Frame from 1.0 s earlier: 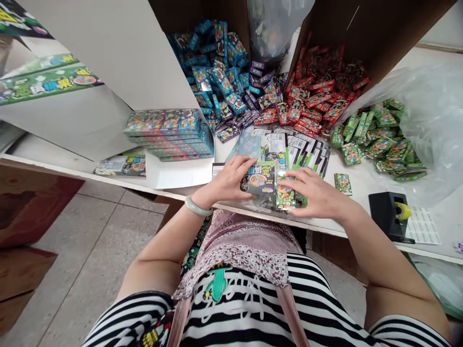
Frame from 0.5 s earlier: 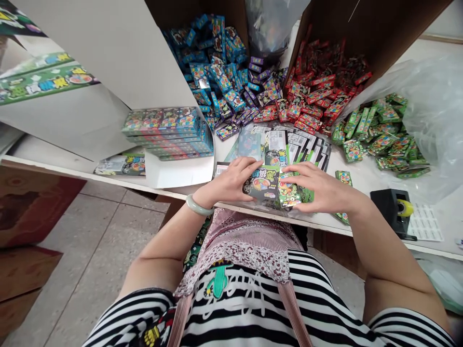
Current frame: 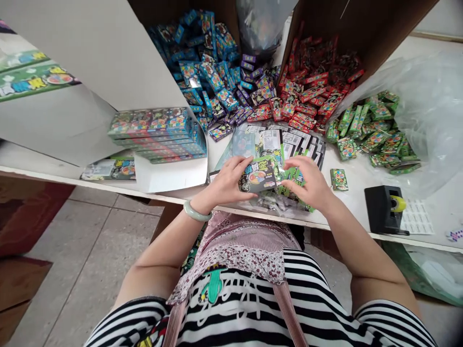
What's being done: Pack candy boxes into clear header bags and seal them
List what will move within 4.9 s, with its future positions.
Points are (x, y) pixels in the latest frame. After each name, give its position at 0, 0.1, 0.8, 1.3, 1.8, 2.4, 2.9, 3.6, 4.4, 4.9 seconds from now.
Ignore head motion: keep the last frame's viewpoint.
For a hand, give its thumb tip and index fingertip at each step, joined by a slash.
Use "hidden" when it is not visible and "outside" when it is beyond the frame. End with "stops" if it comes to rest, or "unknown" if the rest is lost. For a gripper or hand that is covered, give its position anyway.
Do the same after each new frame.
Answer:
clear header bag with printed card: (261, 173) (263, 173) (250, 168) (255, 172) (258, 173) (262, 181) (264, 177) (227, 180) (242, 174) (239, 174)
red candy box: hidden hidden (312, 116) (302, 157) (289, 169) (284, 179) (281, 177) hidden hidden hidden
purple candy box: (220, 131) (220, 131) (220, 131) (220, 131) (220, 131) (220, 131) (220, 131) (215, 132) (261, 139) (251, 159)
left hand: (257, 195)/(257, 157) (258, 194)/(257, 156) (250, 188)/(243, 149) (254, 193)/(248, 154) (258, 194)/(252, 155) (260, 199)/(259, 160) (262, 199)/(258, 159) (231, 207)/(215, 161) (246, 193)/(228, 155) (246, 195)/(228, 156)
right hand: (277, 186)/(274, 165) (278, 180)/(272, 167) (314, 122)/(313, 123) (305, 163)/(311, 137) (292, 171)/(300, 153) (288, 178)/(287, 166) (281, 175)/(281, 167) (219, 134)/(215, 132) (266, 152)/(270, 127) (251, 171)/(251, 164)

